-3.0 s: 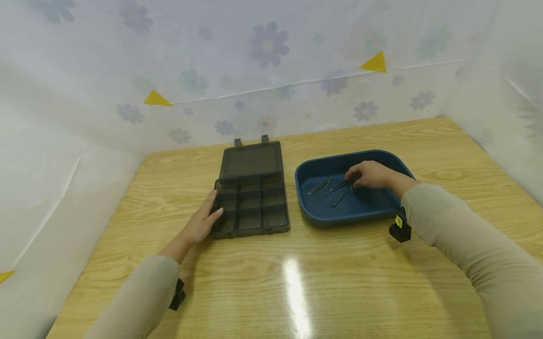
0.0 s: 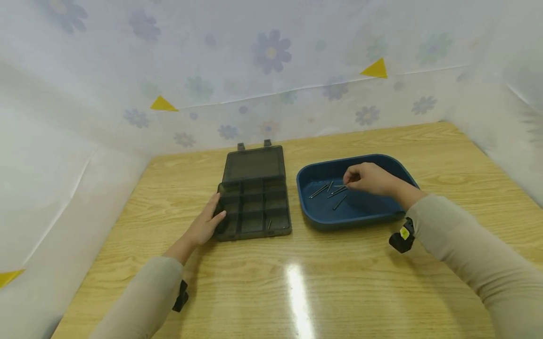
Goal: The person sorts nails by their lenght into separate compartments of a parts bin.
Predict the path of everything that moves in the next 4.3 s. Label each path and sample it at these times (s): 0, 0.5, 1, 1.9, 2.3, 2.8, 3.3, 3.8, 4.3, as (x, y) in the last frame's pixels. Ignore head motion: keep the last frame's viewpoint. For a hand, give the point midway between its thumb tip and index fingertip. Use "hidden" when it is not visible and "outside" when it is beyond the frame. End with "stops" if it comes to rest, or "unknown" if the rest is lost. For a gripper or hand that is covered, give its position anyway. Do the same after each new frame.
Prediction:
short metal nail: (341, 187) (333, 182) (323, 183) (300, 190) (290, 197) (280, 204) (277, 211) (278, 214) (279, 220)
right hand: (349, 186) (341, 183) (332, 184) (303, 187) (293, 190) (281, 198) (278, 206) stops

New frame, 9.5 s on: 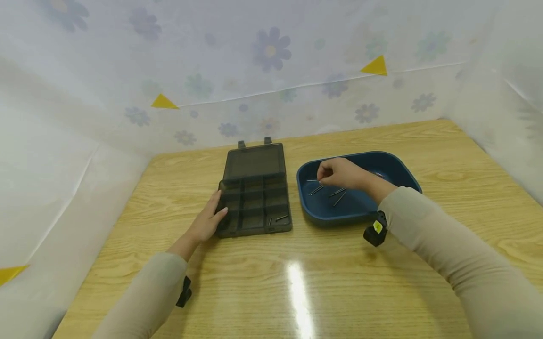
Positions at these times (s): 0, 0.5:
short metal nail: (313, 181) (302, 186)
right hand: (321, 182) (306, 186)

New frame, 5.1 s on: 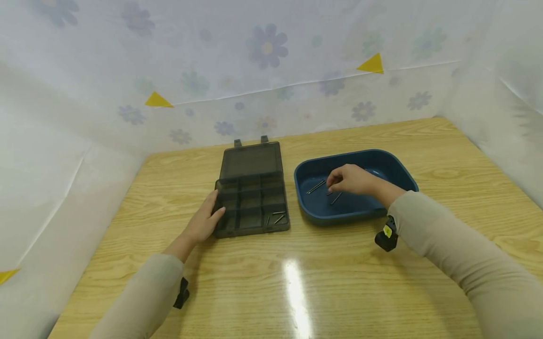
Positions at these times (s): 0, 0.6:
right hand: (330, 188) (341, 193)

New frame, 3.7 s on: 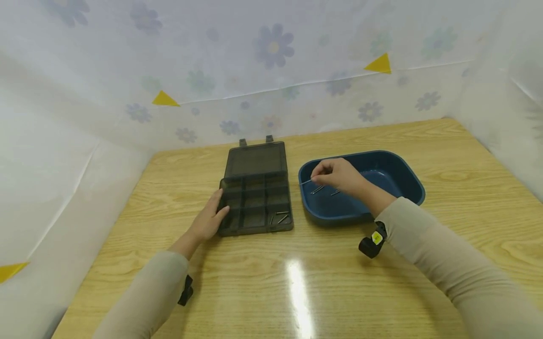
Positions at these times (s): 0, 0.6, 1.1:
long metal nail: (307, 182) (283, 193) (263, 199)
right hand: (314, 179) (291, 189) (270, 195)

